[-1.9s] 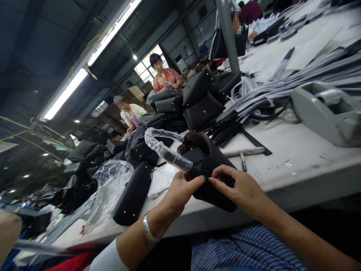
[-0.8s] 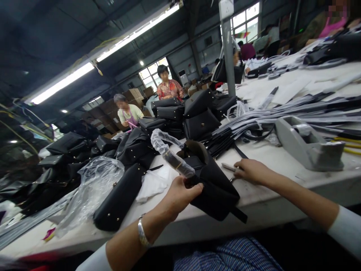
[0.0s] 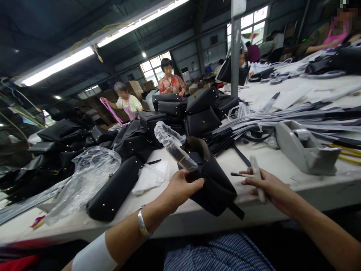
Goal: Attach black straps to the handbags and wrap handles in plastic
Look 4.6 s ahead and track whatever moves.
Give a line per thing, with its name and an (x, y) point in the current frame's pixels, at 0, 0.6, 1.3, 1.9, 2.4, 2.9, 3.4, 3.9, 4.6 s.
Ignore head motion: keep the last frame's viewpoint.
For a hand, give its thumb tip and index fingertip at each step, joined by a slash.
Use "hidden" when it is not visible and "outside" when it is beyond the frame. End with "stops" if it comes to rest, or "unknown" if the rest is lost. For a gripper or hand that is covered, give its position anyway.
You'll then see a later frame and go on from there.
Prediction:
black handbag with plastic-wrapped handle: (210, 178) (204, 175) (200, 174) (198, 171) (197, 174) (202, 173) (205, 173) (205, 175) (192, 168)
T-shaped metal wrench: (255, 177) (238, 187) (239, 189) (232, 198) (241, 194) (244, 160) (227, 164) stops
left hand: (206, 180)/(205, 179) (207, 181)/(207, 182) (203, 181)/(204, 182) (205, 184)/(208, 184) (207, 188)/(210, 192) (206, 180)/(206, 179) (211, 164)/(213, 161) (202, 181)/(186, 165) (166, 165)/(168, 155)
right hand: (246, 176)/(242, 173) (222, 187)/(226, 189) (220, 188)/(224, 190) (216, 194)/(218, 195) (219, 191)/(223, 197) (232, 162)/(229, 159) (222, 168)/(215, 160) (222, 183)/(221, 169) (201, 189)/(197, 185)

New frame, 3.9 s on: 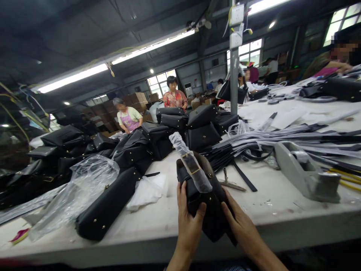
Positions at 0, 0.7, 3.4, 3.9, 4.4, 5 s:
black handbag with plastic-wrapped handle: (203, 193) (190, 185) hidden hidden hidden (187, 185)
small translucent plastic sleeve: hidden hidden (157, 185) (157, 187) (162, 220) (169, 235)
left hand: (200, 200)/(184, 181) (164, 180)/(167, 170) (162, 187)/(155, 186) (154, 183)/(152, 183) (161, 221)/(166, 231) (170, 228)/(169, 222)
right hand: (220, 204)/(219, 187) (199, 208)/(195, 204) unknown

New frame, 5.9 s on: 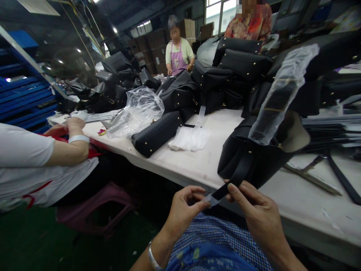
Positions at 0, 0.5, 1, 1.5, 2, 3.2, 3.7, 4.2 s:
black handbag with plastic-wrapped handle: (259, 151) (261, 149) (264, 144) (258, 148) (257, 148) hidden hidden (256, 153)
small translucent plastic sleeve: (210, 200) (222, 195) (240, 177) (237, 170) (238, 173) hidden hidden (236, 172)
left hand: (212, 202)/(206, 193) (229, 183)/(226, 181) (239, 162)/(234, 157) (233, 176)/(236, 175) (231, 189)/(243, 179) unknown
right hand: (228, 187)/(227, 200) (249, 176)/(241, 182) (243, 165)/(242, 169) (241, 166)/(242, 176) (239, 172)/(240, 181) outside unknown

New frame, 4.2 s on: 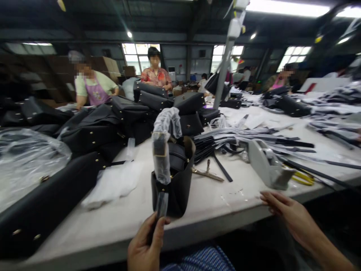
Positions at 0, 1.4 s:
black handbag with plastic-wrapped handle: (173, 177) (165, 177)
small translucent plastic sleeve: (162, 206) (161, 216)
piece of clear tape: (261, 196) (162, 223)
left hand: (166, 218)/(165, 216) (158, 223)/(167, 232)
right hand: (260, 192)/(259, 194) (159, 212)/(158, 212)

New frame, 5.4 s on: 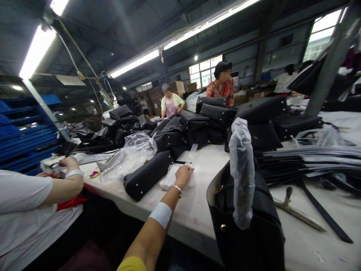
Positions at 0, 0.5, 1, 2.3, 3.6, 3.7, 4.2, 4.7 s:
black handbag with plastic-wrapped handle: hidden hidden (243, 220) (242, 216) (239, 205) (239, 207) (236, 209) (236, 215)
small translucent plastic sleeve: (191, 178) (201, 222) (206, 252) outside (236, 261) (236, 257) (233, 252) (230, 253)
left hand: (194, 169)/(191, 167) (205, 221)/(209, 226) (206, 239)/(210, 244) outside (232, 238)/(232, 234) (238, 252)/(236, 246) (229, 256)/(232, 253) outside

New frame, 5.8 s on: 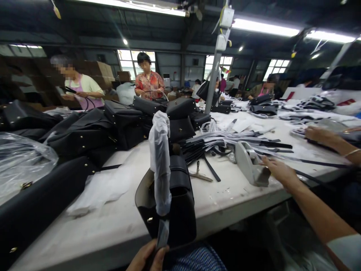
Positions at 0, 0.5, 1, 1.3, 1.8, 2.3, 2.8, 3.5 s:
small translucent plastic sleeve: hidden hidden hidden (165, 237) (163, 246) (161, 246) (160, 248) (163, 251)
piece of clear tape: (261, 159) (268, 167) (249, 192) (173, 255) (165, 252) (161, 253) (160, 254) (163, 258)
right hand: (260, 154)/(261, 164) (274, 165)/(270, 168) (248, 190)/(248, 195) (178, 249)/(181, 263) (166, 246)/(164, 260) (166, 243)/(163, 249) (167, 245)/(160, 247) (162, 249)/(155, 249)

